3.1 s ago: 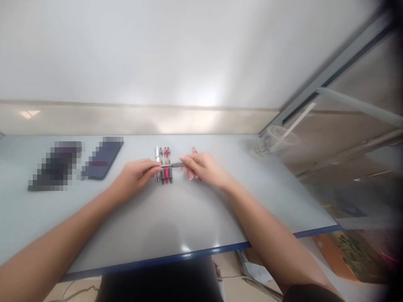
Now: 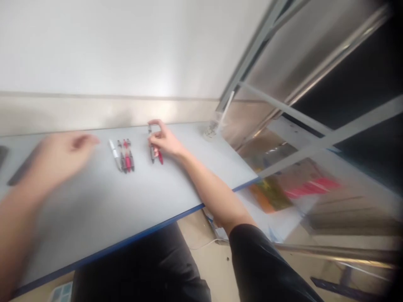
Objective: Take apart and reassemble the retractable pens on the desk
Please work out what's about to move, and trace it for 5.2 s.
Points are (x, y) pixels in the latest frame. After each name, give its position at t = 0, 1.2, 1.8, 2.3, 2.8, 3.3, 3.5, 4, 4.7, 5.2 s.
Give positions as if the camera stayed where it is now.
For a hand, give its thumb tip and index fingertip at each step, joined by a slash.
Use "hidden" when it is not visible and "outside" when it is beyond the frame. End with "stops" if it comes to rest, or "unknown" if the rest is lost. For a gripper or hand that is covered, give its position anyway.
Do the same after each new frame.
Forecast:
gray clear-barrel retractable pen: (130, 156) (117, 152) (122, 150) (61, 142) (125, 155) (108, 139) (111, 138) (128, 147) (141, 148) (145, 155)
left hand: (91, 141)/(91, 147) (116, 149)/(106, 157) (117, 149)/(111, 156) (78, 144)/(80, 146) (127, 161)/(125, 165) (117, 131)/(122, 143) (121, 134)/(127, 143) (122, 149)/(120, 152) (133, 156)/(133, 167) (138, 159)/(126, 174)
right hand: (149, 142)/(148, 127) (147, 135)/(148, 127) (147, 133)/(150, 126) (144, 134)/(148, 129) (150, 134)/(148, 135) (130, 146)/(147, 153) (127, 150)/(144, 155) (136, 136)/(153, 160) (133, 144)/(155, 158) (137, 152)/(162, 162)

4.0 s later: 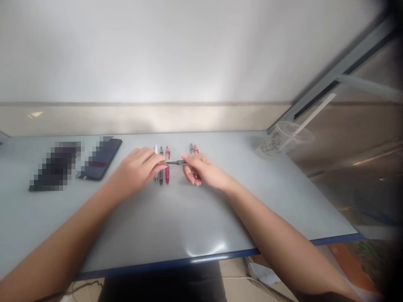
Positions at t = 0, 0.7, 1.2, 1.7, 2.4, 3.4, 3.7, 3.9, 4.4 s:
gray clear-barrel retractable pen: (169, 163) (182, 167) (186, 175) (182, 173) (177, 169) (186, 157) (186, 157) (180, 163) (179, 167)
left hand: (163, 164)/(160, 165) (173, 174)/(170, 184) (177, 178)/(163, 192) (172, 174)/(160, 187) (169, 173)/(165, 177) (169, 169)/(164, 183) (169, 169)/(164, 183) (171, 169)/(164, 184) (170, 172)/(171, 179)
right hand: (179, 152)/(194, 182) (175, 161)/(198, 181) (179, 171)/(205, 187) (185, 174)/(188, 179) (184, 167)/(191, 170) (201, 146)/(200, 141) (199, 148)/(198, 144) (190, 159)/(189, 155) (187, 164)/(192, 171)

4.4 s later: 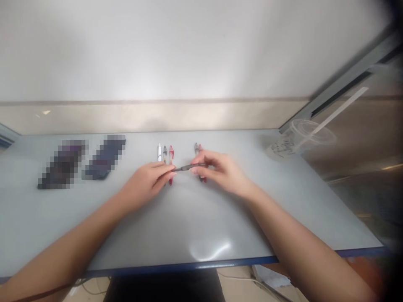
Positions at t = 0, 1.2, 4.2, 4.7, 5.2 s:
gray clear-barrel retractable pen: (183, 169) (189, 164) (202, 167) (201, 166) (206, 172)
left hand: (174, 173)/(175, 180) (167, 152)/(165, 146) unknown
right hand: (191, 166)/(197, 173) (196, 153)/(200, 172) (187, 140)/(191, 133) (188, 141)/(192, 132) (189, 141)/(192, 136)

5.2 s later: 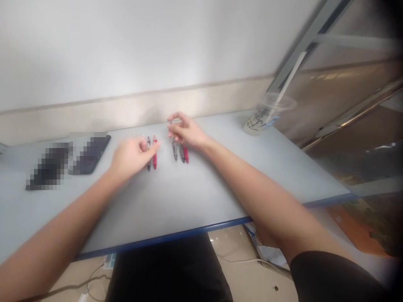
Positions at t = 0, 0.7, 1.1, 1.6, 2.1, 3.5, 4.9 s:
gray clear-barrel retractable pen: (174, 143) (168, 151) stops
red retractable pen: (155, 153) (158, 149) (153, 150) (142, 140) (145, 137) (143, 154) (151, 139)
right hand: (167, 127)/(170, 122) (163, 129)/(171, 122) (164, 126)/(170, 122) (165, 135)/(167, 132) (151, 133)/(174, 152) (153, 144)/(164, 149) (162, 127)/(172, 119)

